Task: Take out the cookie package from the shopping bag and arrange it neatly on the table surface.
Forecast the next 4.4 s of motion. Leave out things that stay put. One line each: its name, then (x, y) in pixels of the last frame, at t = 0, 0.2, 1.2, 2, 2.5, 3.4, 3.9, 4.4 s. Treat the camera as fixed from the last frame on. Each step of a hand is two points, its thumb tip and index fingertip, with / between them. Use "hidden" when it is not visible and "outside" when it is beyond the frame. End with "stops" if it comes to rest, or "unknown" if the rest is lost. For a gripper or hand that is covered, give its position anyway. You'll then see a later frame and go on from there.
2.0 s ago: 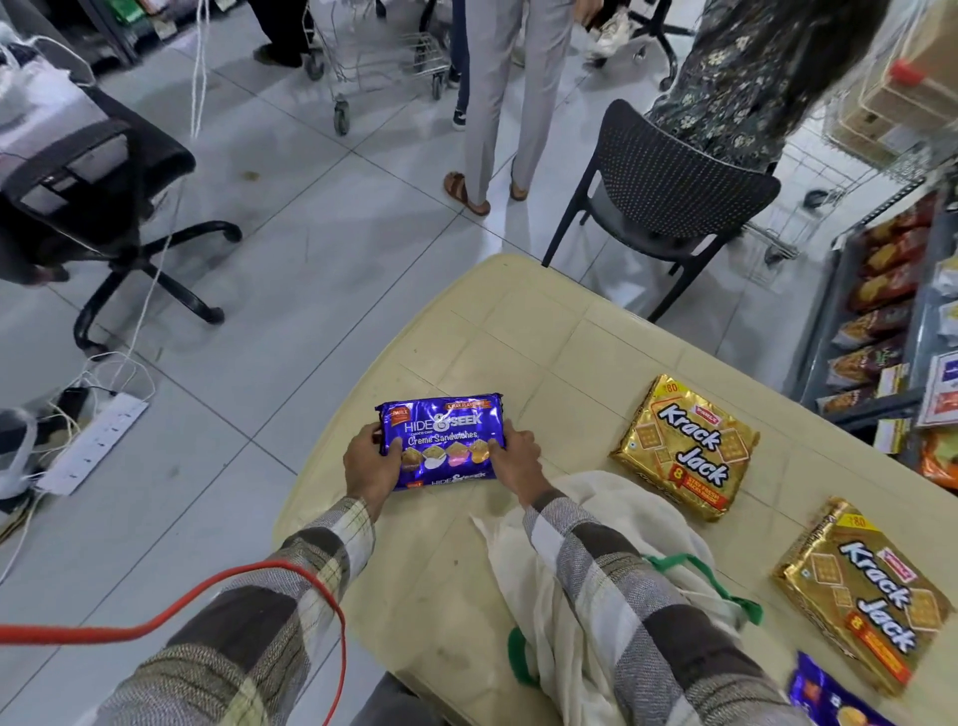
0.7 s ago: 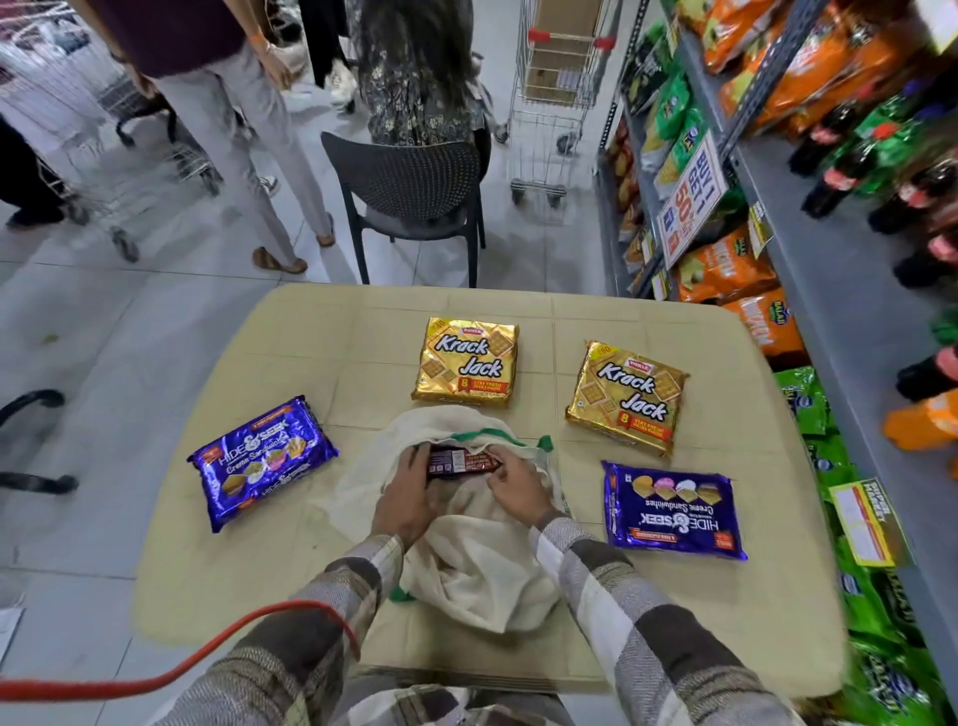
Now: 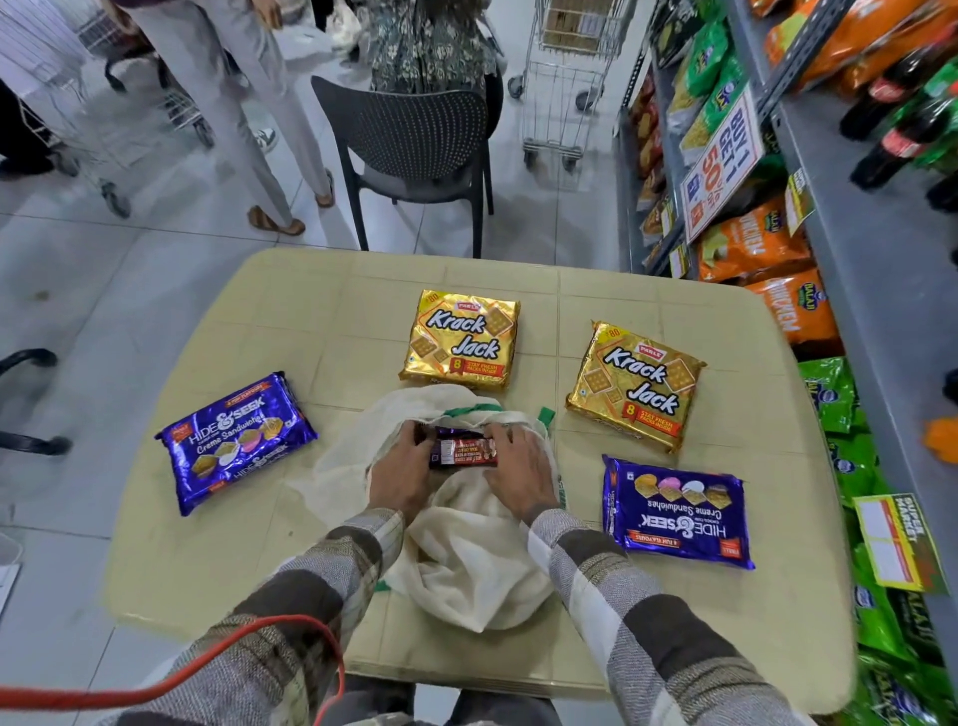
slim brown-purple Hide & Seek pack: (464, 451) (463, 466) (566, 445) (684, 622) (684, 612) (709, 611) stops
slim purple Hide & Seek pack: (457, 433) (457, 433) (457, 433) (457, 433) (457, 433) (441, 430) stops
left hand: (461, 472)/(436, 444) (452, 481)/(440, 449) (543, 466)/(538, 435) (644, 638)/(652, 598) (641, 624)/(647, 586) (426, 444)/(425, 407) (402, 440)/(405, 401) (391, 443)/(399, 402)
right hand: (489, 470)/(490, 429) (483, 478)/(489, 442) (618, 445)/(614, 437) (749, 652)/(741, 628) (736, 635)/(733, 608) (482, 457)/(466, 436) (469, 435)/(465, 401) (459, 435)/(465, 412)

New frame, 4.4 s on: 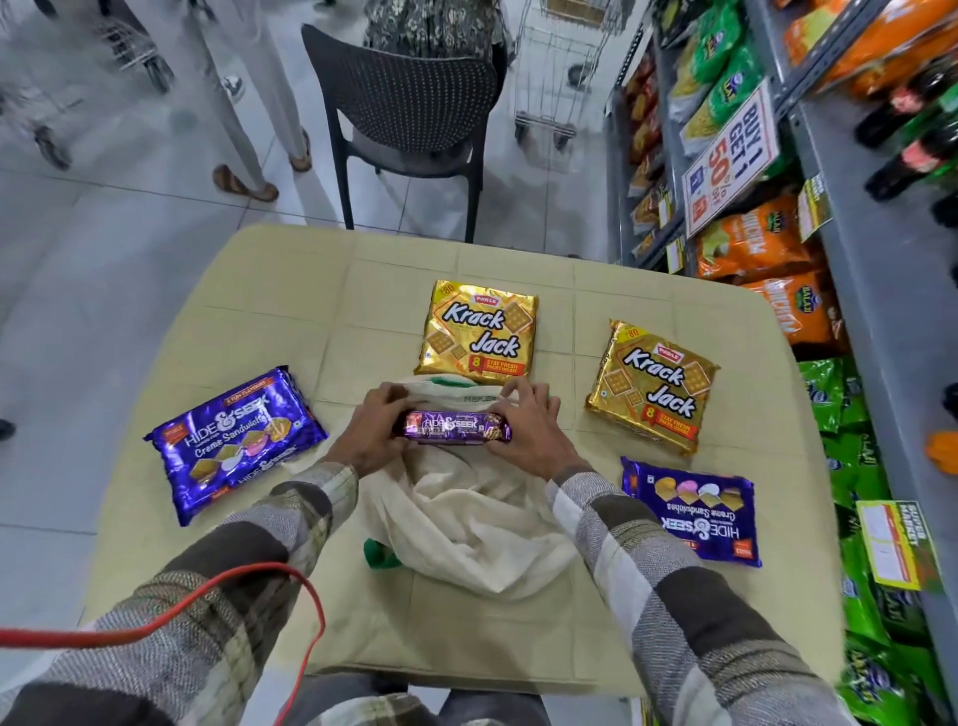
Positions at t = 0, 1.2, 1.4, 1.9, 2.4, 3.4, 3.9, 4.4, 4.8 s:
gold Krack Jack pack: (479, 331) (479, 331) (479, 331) (479, 331) (479, 331) (479, 331) (480, 334) (591, 331) (665, 368)
slim purple Hide & Seek pack: (454, 427) (279, 520) (274, 539) (278, 546) (281, 539) hidden hidden hidden hidden
left hand: (412, 447)/(418, 403) (226, 599)/(208, 562) (230, 614)/(210, 579) (235, 607)/(215, 577) (266, 583)/(214, 553) (439, 341)/(427, 320) (436, 339)/(430, 341) (548, 328)/(536, 330) (620, 356)/(607, 359)
right hand: (487, 441)/(490, 415) (304, 530)/(293, 496) (304, 533)/(288, 509) (311, 526)/(287, 505) (316, 527)/(288, 485) (532, 372)/(544, 344) (526, 354)/(527, 350) (643, 363)/(645, 359) (711, 401)/(706, 398)

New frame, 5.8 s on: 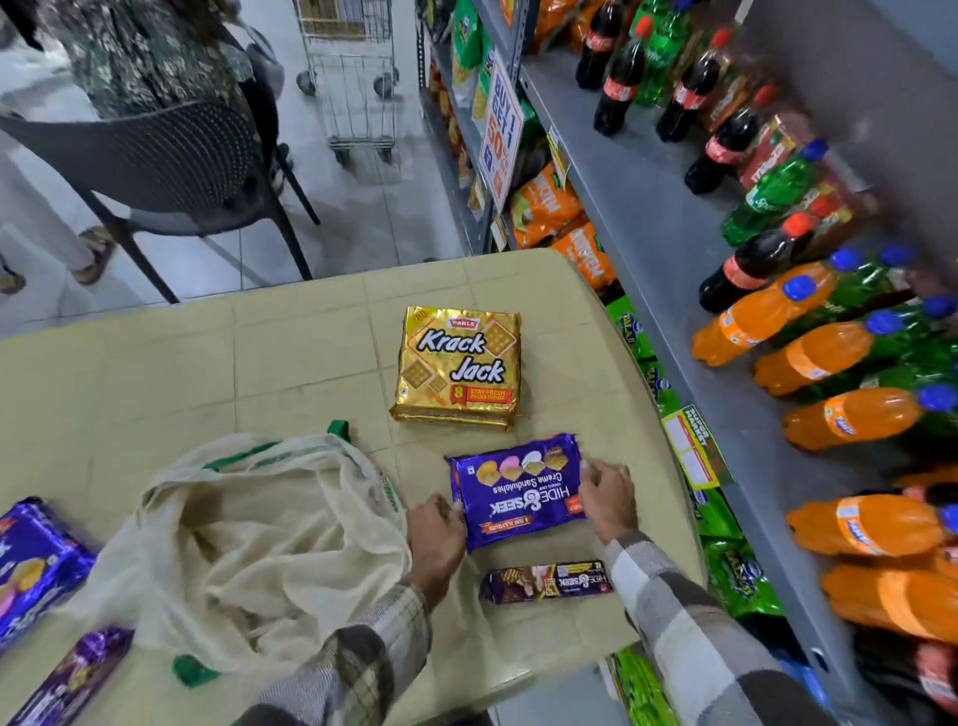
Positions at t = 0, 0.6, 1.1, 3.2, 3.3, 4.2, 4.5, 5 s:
blue Hide & Seek creme sandwiches pack: (518, 489) (503, 487) (349, 495) (16, 574) (13, 566) stops
slim purple Hide & Seek pack: (72, 678) (72, 678) (72, 678) (72, 678) (72, 678) (77, 623) (253, 558) (515, 560)
left hand: (459, 502)/(462, 513) (444, 519)/(452, 514) (301, 569)/(263, 518) outside outside (31, 695)/(14, 645) (210, 620)/(206, 571) (482, 598)/(482, 550)
right hand: (586, 466)/(581, 476) (561, 470)/(563, 471) (406, 449)/(406, 440) outside outside (140, 596)/(119, 567) (314, 556)/(292, 513) (579, 576)/(561, 535)

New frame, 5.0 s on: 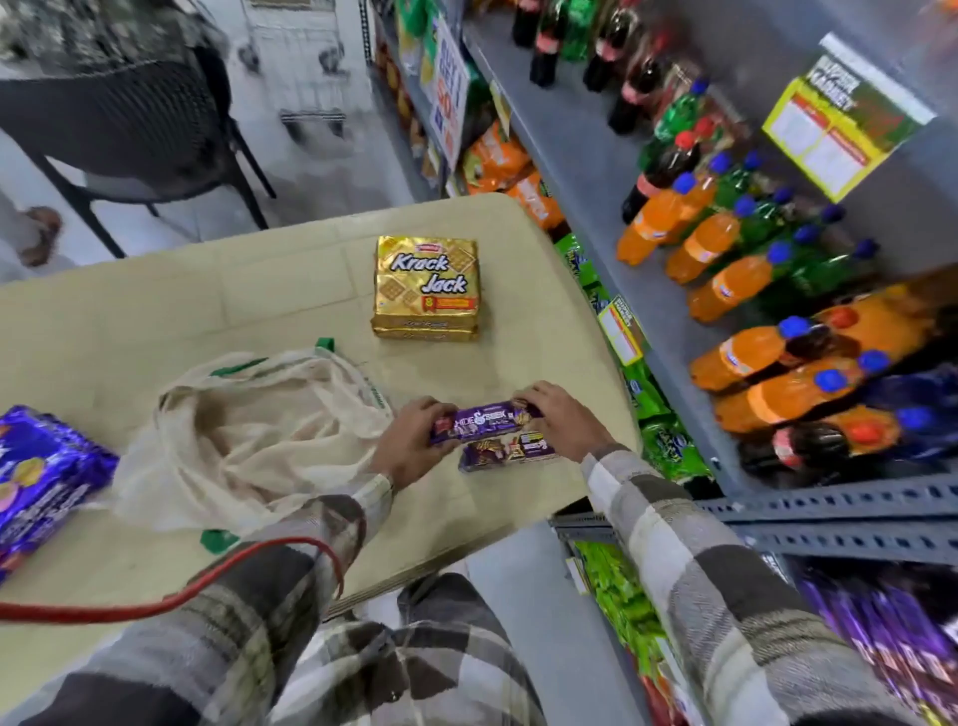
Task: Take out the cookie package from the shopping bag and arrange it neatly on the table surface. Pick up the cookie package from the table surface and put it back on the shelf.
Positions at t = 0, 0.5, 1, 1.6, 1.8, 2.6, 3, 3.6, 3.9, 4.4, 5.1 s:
blue Hide & Seek creme sandwiches pack: (52, 512) (52, 512) (52, 512) (52, 512) (52, 512) (52, 512) (61, 523) (76, 518) (80, 454) (225, 363) outside
blue Hide & Seek creme sandwiches pack: (33, 472) (33, 472) (33, 472) (33, 472) (33, 472) (33, 472) (37, 498) (53, 484) (68, 405) (237, 283) outside
slim purple Hide & Seek pack: (484, 421) (526, 442) (520, 445) stops
left hand: (459, 444)/(456, 413) (504, 463)/(501, 433) (485, 464)/(496, 430) (484, 474)/(484, 427) (481, 474)/(452, 407) outside outside outside outside (62, 278)/(112, 290) outside
right hand: (534, 425)/(519, 399) (573, 453)/(553, 425) (562, 457)/(548, 431) (548, 461)/(541, 425) (516, 466)/(526, 402) (137, 409)/(150, 382) outside/(36, 432) (25, 422)/(41, 441) (56, 366)/(53, 380) (270, 306)/(245, 320) outside

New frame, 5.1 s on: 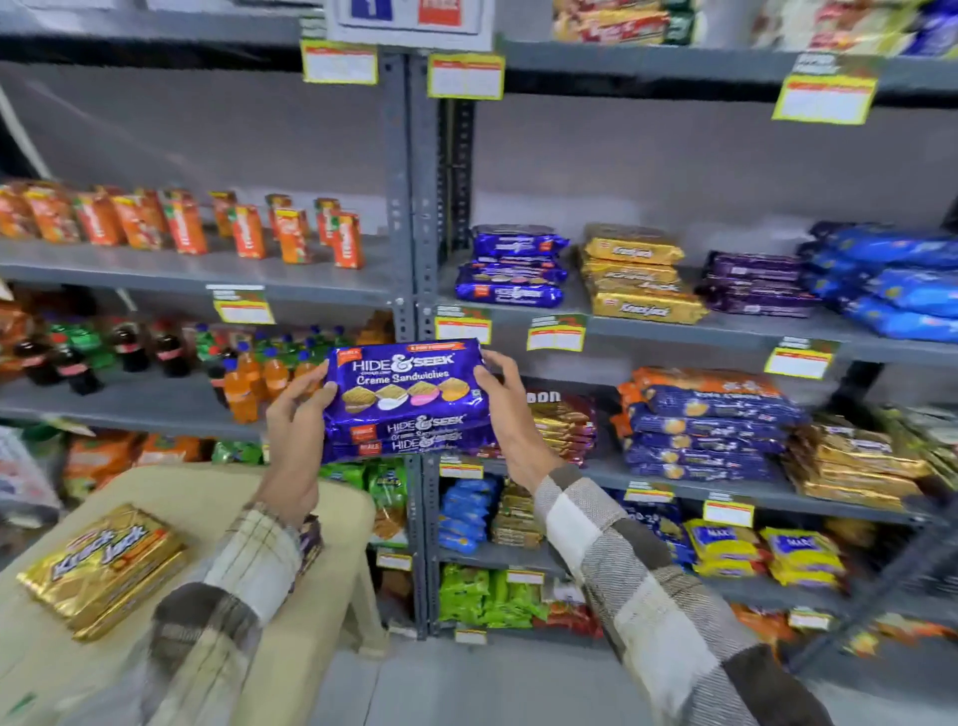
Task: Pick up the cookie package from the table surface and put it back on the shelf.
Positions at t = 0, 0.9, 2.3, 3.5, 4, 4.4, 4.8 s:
blue Hide & Seek creme sandwiches pack: (410, 443) (516, 300) (515, 278) hidden hidden hidden hidden
blue Hide & Seek creme sandwiches pack: (406, 388) (519, 254) (516, 242) hidden hidden hidden hidden
gold Krack Jack pack: (127, 596) (127, 596) (127, 596) (127, 596) (127, 596) (149, 584) (144, 586)
left hand: (331, 389)/(329, 367) (455, 238)/(457, 224) (470, 223)/(471, 220) (46, 536)/outside (32, 600)/(29, 619) (44, 582)/(83, 578) (38, 600)/(74, 589)
right hand: (477, 370)/(476, 358) (572, 255)/(566, 242) (557, 233)/(568, 225) (114, 488)/(114, 441) (136, 501)/(157, 485) (130, 507)/(150, 542) (115, 519)/(128, 534)

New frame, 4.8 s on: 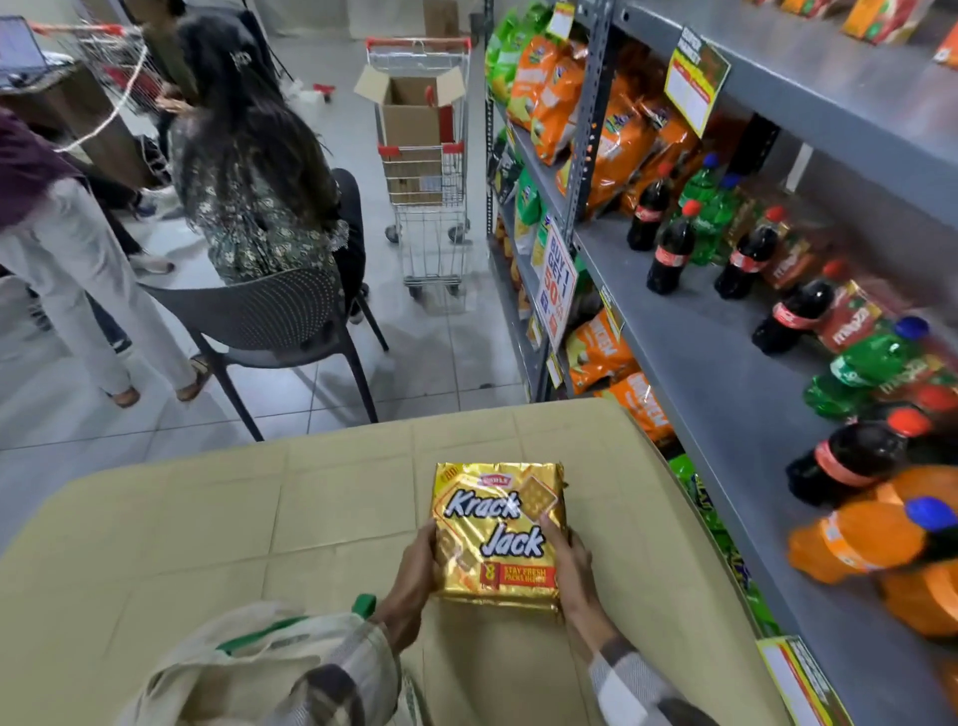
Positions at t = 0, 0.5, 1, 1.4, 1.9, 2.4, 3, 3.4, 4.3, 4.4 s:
gold Krack Jack pack: (497, 602) (480, 613) hidden hidden hidden hidden hidden hidden hidden hidden
left hand: (433, 523)/(461, 534) (409, 495)/(440, 516) outside/(628, 693) unknown
right hand: (535, 516)/(536, 524) (564, 530)/(546, 521) unknown

